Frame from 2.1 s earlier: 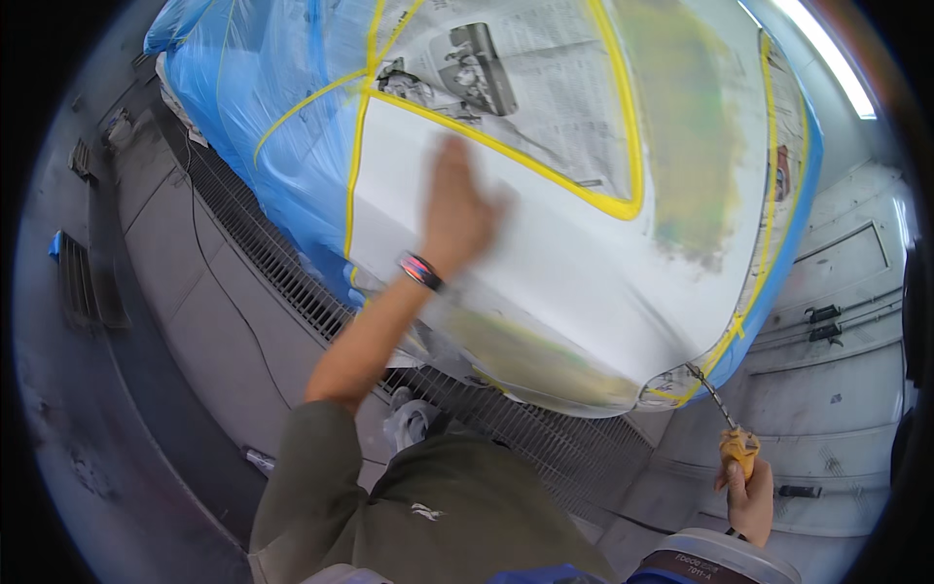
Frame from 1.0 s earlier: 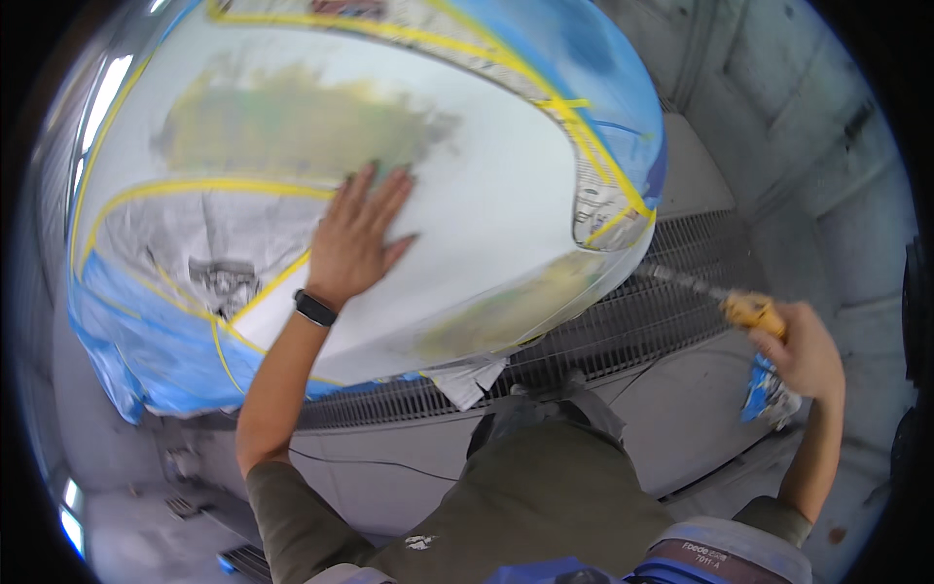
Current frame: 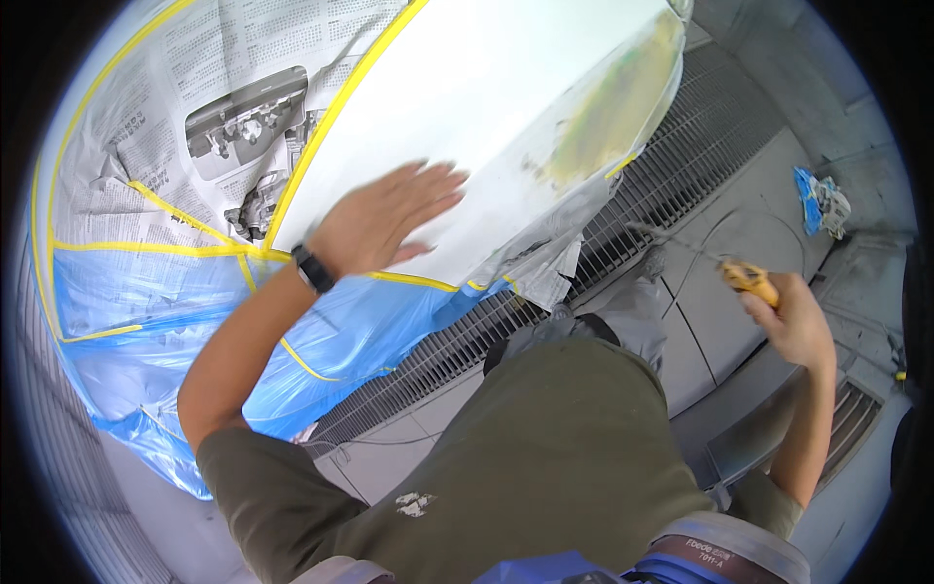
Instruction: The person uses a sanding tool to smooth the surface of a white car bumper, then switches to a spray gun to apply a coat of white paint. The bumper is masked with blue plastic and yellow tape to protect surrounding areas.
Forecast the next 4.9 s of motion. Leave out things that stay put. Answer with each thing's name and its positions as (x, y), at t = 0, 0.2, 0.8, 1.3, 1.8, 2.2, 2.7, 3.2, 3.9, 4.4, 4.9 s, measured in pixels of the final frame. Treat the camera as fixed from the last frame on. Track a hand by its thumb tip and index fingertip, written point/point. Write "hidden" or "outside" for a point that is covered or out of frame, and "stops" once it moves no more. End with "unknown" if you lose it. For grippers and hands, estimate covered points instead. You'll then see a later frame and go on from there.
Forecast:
yellow air blow gun with long metal nozzle: (741, 276) (678, 336) (811, 271) (793, 267) (648, 344) (611, 357) (682, 341) (658, 337) (767, 256) (756, 285) (779, 193)
left hand: (427, 251)/(462, 189) (419, 303)/(451, 251) (638, 62)/(660, 33) (627, 106)/(649, 76) (447, 287)/(485, 259) (421, 304)/(457, 280) (526, 209)/(541, 196) (404, 279)/(452, 268) (627, 83)/(646, 55) (604, 156)/(620, 128) (643, 101)/(649, 87)
right hand: (746, 298)/(762, 306) (690, 361)/(713, 358) (808, 286)/(813, 323) (794, 279)/(798, 310) (662, 359)/(687, 361) (616, 376)/(635, 380) (682, 361)/(689, 376) (670, 358)/(677, 365) (774, 274)/(774, 291) (762, 302)/(759, 323) (786, 198)/(788, 226)

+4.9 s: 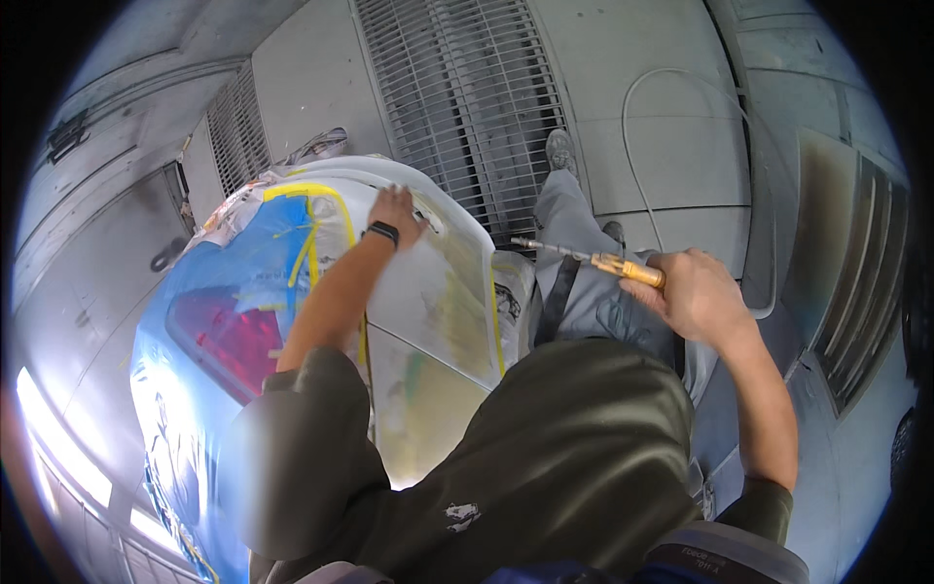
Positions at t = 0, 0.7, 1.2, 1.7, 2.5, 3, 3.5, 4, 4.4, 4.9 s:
yellow air blow gun with long metal nozzle: (616, 266) (601, 219) (641, 274) (683, 404) (652, 487) (632, 511) (615, 539) (593, 551) (576, 553) (571, 561)
left hand: (425, 222)/(406, 190) (466, 228)/(454, 203) (492, 305)/(482, 274) (499, 390)/(482, 358) (577, 461)/(567, 451) (657, 470)/(653, 465) (652, 484)/(652, 478) (637, 504)/(639, 499) (619, 514)/(626, 509) (538, 559)/(531, 565)
right hand: (627, 286)/(660, 289) (615, 231)/(648, 236) (658, 290)/(683, 284) (689, 420)/(705, 402) (657, 495)/(674, 483) (636, 515)/(633, 508) (619, 541)/(616, 536) (596, 555)/(596, 547) (580, 555)/(580, 550) (572, 563)/(576, 557)

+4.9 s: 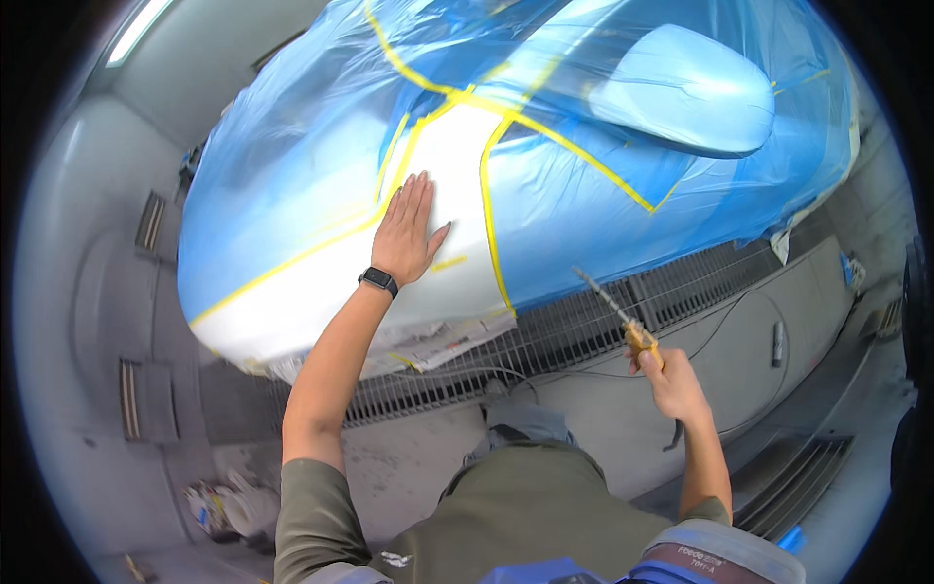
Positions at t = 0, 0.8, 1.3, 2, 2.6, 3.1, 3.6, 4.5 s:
yellow air blow gun with long metal nozzle: (638, 337) (565, 366) (421, 435) (421, 480) (382, 478) (251, 458) (225, 431) (248, 453)
left hand: (444, 227)/(429, 182) (471, 182)/(502, 139) (390, 247)/(422, 210) (474, 267)/(511, 242) (350, 301)/(381, 287) (234, 350)/(247, 340) (218, 331)/(229, 323) (250, 358)/(267, 366)
right hand: (638, 349)/(633, 362) (555, 367)/(564, 384) (403, 435)/(422, 455) (410, 481)/(409, 495) (358, 480)/(370, 497) (240, 460)/(255, 479) (222, 436)/(237, 448) (241, 459)/(253, 470)

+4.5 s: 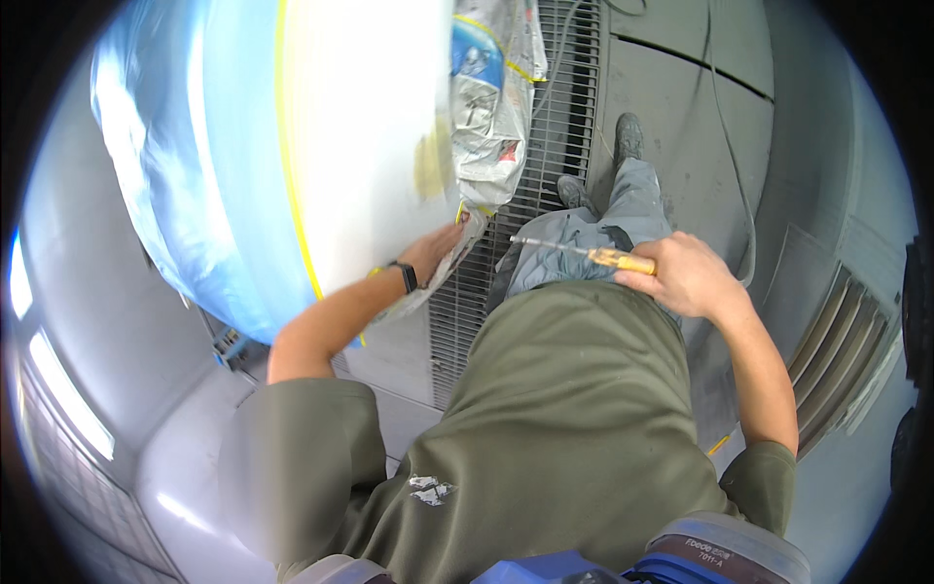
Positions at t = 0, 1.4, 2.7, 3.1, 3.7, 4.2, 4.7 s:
yellow air blow gun with long metal nozzle: (610, 258) outside outside outside hidden outside hidden
left hand: (436, 255)/(460, 230) outside outside outside outside (424, 17)/outside unknown
right hand: (622, 276)/(646, 269) outside/(742, 15) unknown

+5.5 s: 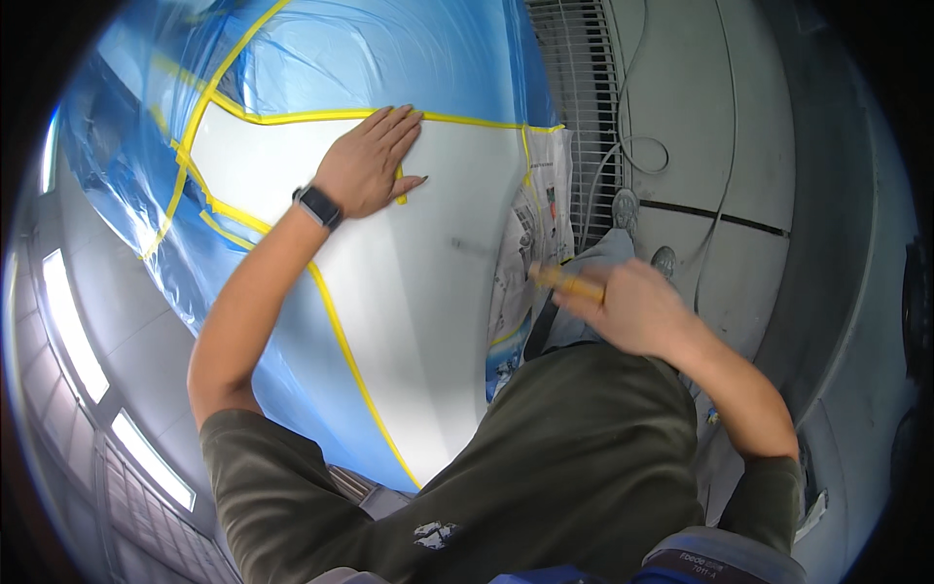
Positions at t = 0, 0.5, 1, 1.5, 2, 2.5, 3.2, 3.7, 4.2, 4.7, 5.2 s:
yellow air blow gun with long metal nozzle: (558, 279) (574, 249) (566, 242) (562, 216) (565, 208) (565, 211) (570, 261) (543, 254) (533, 230) (526, 227) (484, 227)
left hand: (417, 175)/(416, 122) (436, 111)/(445, 75) (360, 35)/outside (457, 328)/(468, 307) (505, 376)/(521, 358) (521, 426)/(536, 405) (541, 386)/(563, 337) (546, 385)/(563, 336) (552, 382)/(565, 331) (556, 375)/(568, 324) (556, 364)/(567, 320)
right hand: (573, 288)/(595, 283) (577, 275)/(602, 278) (558, 265)/(580, 261) (546, 245)/(569, 249) (552, 237)/(578, 244) (557, 245)/(585, 248) (563, 278)/(587, 280) (542, 261)/(572, 257) (535, 240)/(563, 240) (533, 233)/(561, 230) (492, 230)/(528, 214)

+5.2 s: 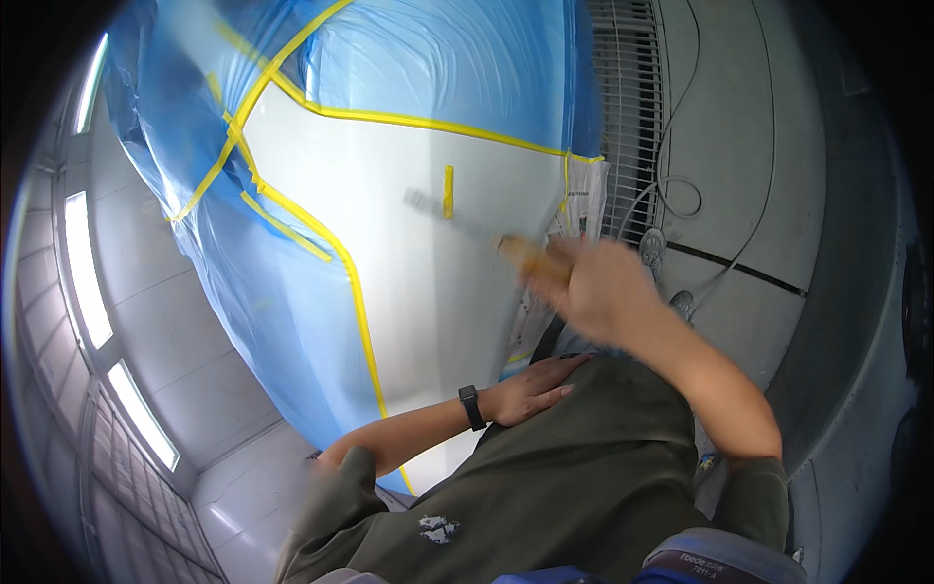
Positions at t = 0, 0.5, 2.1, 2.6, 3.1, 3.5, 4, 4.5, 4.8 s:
yellow air blow gun with long metal nozzle: (525, 255) (563, 306) (530, 200) (580, 221) (597, 253) (611, 250) (623, 312) (608, 395) (626, 388)
left hand: (569, 393)/(584, 352) (562, 381)/(583, 359) (575, 359)/(585, 343) (292, 192)/(260, 171) (312, 198)/(264, 171) (347, 117)/(309, 73) (446, 170)/(454, 114) (465, 316)/(474, 258) (495, 177)/(494, 127)
right hand: (534, 260)/(568, 249) (580, 298)/(601, 294) (517, 246)/(554, 235) (578, 249)/(617, 253) (585, 288)/(621, 284) (610, 274)/(645, 277) (625, 337)/(652, 341) (609, 413)/(625, 404) (627, 402)/(638, 402)

